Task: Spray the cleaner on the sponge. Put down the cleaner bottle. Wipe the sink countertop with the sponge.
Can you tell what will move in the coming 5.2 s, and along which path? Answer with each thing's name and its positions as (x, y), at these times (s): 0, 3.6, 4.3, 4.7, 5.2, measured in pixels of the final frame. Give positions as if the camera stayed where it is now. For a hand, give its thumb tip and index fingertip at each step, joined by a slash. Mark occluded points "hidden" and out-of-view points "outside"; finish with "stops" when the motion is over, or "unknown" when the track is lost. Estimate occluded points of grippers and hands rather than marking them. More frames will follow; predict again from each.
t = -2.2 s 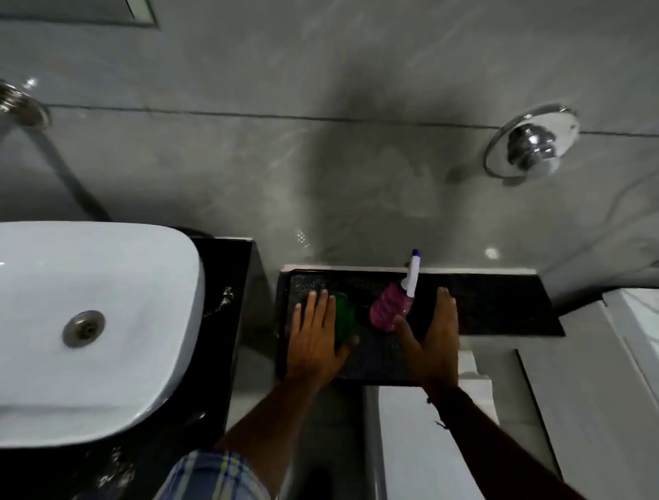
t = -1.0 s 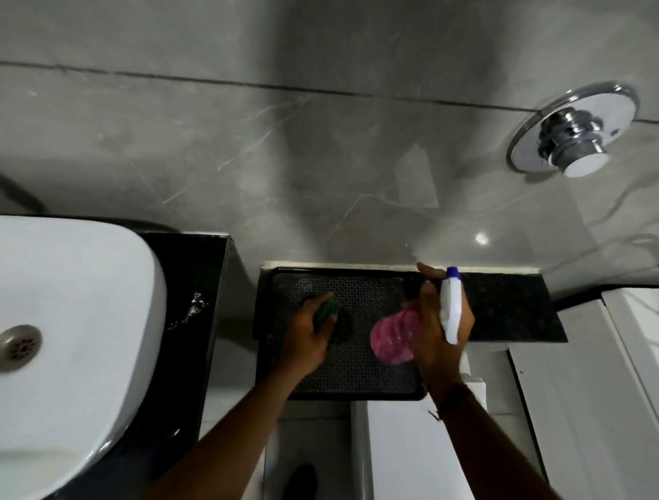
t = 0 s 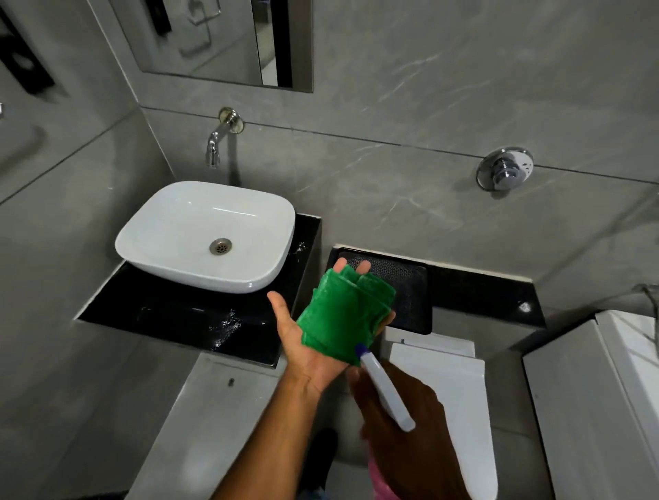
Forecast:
green sponge cloth: (346, 313) (184, 292) (179, 310) (124, 281) (112, 276)
pink spray bottle: (387, 438) (415, 272) stops
left hand: (294, 282)/(365, 269) (203, 295)/(186, 281) (200, 310)/(189, 296) (153, 285)/(150, 268) (121, 285)/(124, 272)
right hand: (355, 365)/(353, 389) (305, 292)/(308, 275) (235, 249)/(257, 234) stops

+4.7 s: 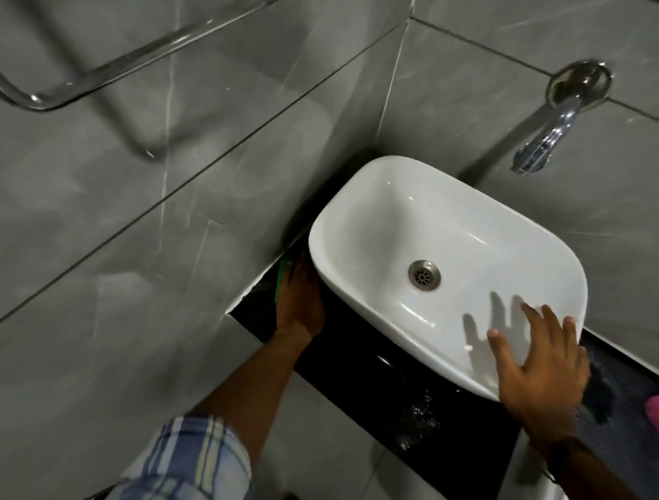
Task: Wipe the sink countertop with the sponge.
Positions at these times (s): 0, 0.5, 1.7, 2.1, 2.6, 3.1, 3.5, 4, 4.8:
green sponge cloth: (287, 274) (282, 271) (455, 399) (428, 405) (275, 306) (451, 450) (490, 478) (298, 293) (477, 401)
left hand: (321, 296)/(321, 267) (293, 293)/(298, 270) (508, 443)/(495, 406) (435, 430)/(441, 392) (276, 325)/(277, 299) (470, 496)/(465, 453) outside/(500, 482) (301, 305)/(301, 283) (519, 447)/(507, 414)

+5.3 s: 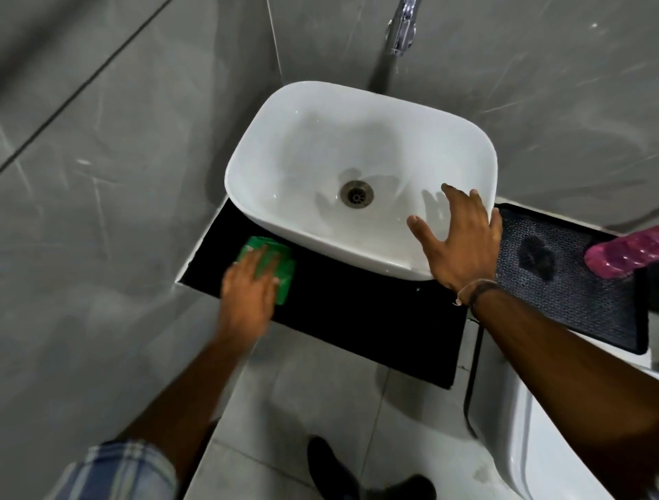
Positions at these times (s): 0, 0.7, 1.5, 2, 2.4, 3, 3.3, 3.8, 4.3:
green sponge cloth: (269, 266) (420, 298) (457, 293) (461, 264) (474, 161) (455, 133) (488, 168) (485, 174) (481, 167)
left hand: (269, 278)/(272, 255) (451, 329)/(445, 305) (487, 229)/(489, 204) (487, 221)/(482, 204) (503, 211)/(479, 203) (484, 221)/(483, 201) (482, 222)/(480, 202) (488, 218)/(482, 192) (485, 219)/(483, 195)
right hand: (415, 212)/(447, 187) (416, 215)/(445, 186) (433, 317)/(433, 284) (429, 290)/(437, 265) (463, 193)/(451, 175) (451, 165)/(444, 137) (477, 204)/(464, 182) (466, 196)/(460, 176) (464, 195)/(455, 173)

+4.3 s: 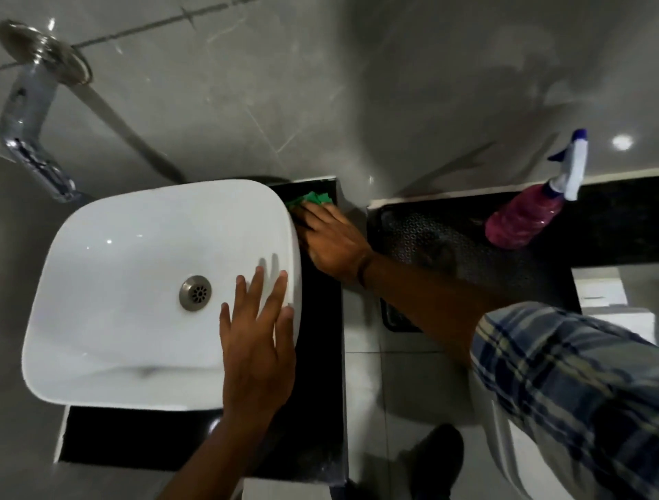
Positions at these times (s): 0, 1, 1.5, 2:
green sponge cloth: (312, 203) (316, 341) (319, 424) (432, 317)

